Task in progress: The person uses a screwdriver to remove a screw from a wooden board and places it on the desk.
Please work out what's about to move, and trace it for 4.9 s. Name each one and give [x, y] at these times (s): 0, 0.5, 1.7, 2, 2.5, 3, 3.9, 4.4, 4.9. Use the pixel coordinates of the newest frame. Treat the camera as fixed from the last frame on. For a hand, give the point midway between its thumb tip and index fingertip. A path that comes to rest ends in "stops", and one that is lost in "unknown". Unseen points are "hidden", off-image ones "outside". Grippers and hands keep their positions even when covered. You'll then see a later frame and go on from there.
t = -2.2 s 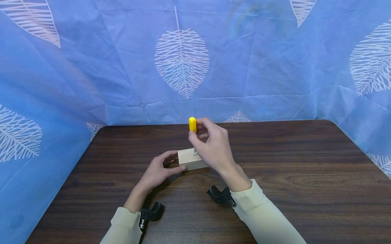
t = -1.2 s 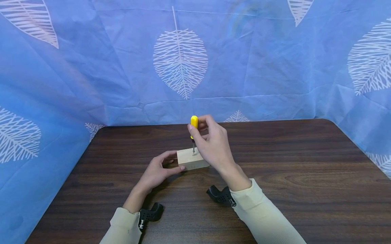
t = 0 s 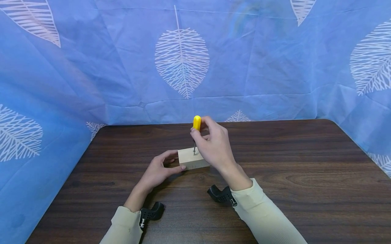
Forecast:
yellow-handled screwdriver: [196, 131] [195, 132] [206, 126] [246, 147] [265, 169] stops
small metal screw: [195, 152] [194, 152] [192, 153] [192, 153] [192, 153] [192, 153] [192, 153] [202, 144] [228, 148]
right hand: [197, 128] [195, 127] [209, 119] [246, 134] [267, 160] [234, 145] [196, 155] [206, 146] [232, 151]

